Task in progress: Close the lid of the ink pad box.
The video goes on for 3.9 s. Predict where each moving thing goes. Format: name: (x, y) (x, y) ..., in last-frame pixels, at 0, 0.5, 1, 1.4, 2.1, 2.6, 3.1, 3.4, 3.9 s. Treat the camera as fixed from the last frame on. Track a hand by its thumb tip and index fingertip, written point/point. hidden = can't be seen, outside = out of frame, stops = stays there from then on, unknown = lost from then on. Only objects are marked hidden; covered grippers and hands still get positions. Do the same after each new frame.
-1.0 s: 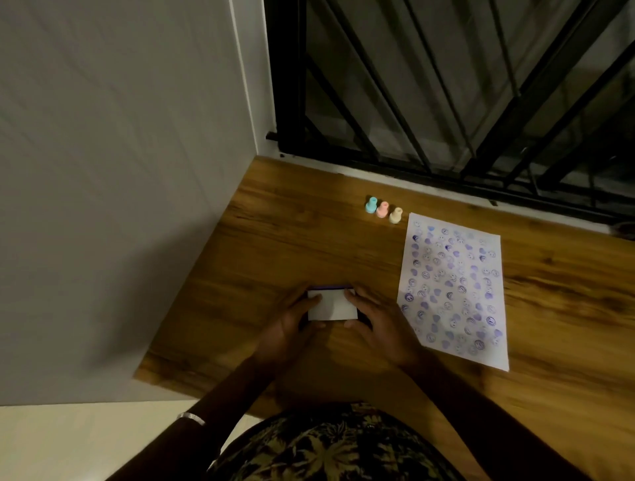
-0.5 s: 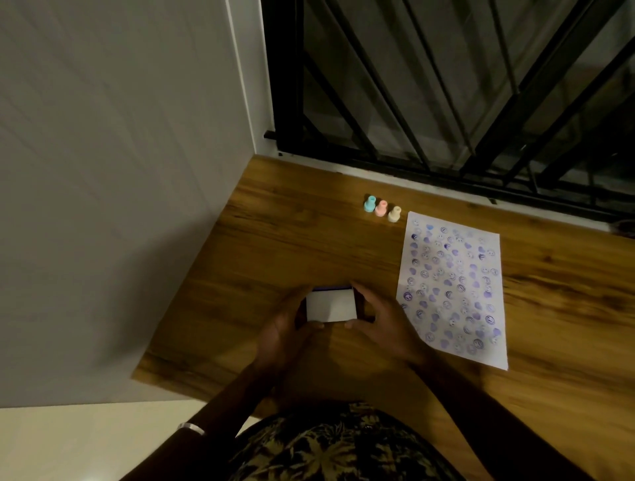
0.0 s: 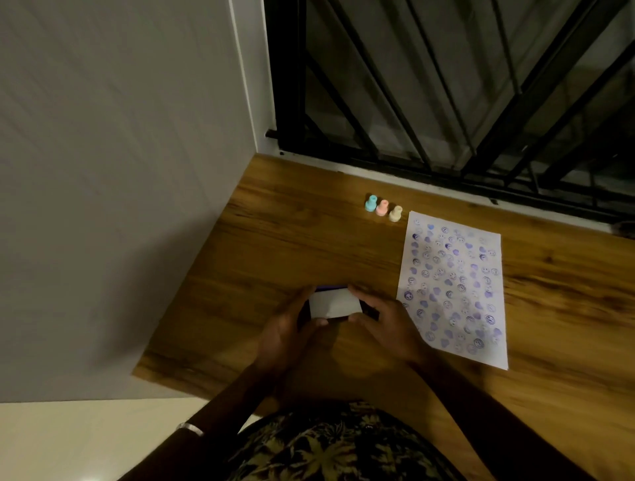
ink pad box with white lid: (334, 303) (336, 301) (336, 301) (337, 300) (336, 299) (334, 298) (335, 263) (335, 230) (339, 199)
left hand: (325, 315)/(312, 282) (309, 294)/(317, 286) (309, 290)/(313, 283) (320, 305)/(318, 288) (328, 314)/(312, 281) (328, 317)/(309, 274) (325, 276)/(319, 242) (324, 240)/(320, 214) (327, 208)/(328, 183)
right hand: (350, 314)/(350, 282) (357, 289)/(352, 278) (359, 290)/(353, 280) (360, 296)/(352, 278) (354, 307)/(354, 274) (348, 313)/(352, 266) (349, 279)/(349, 247) (346, 245)/(346, 218) (349, 206)/(353, 180)

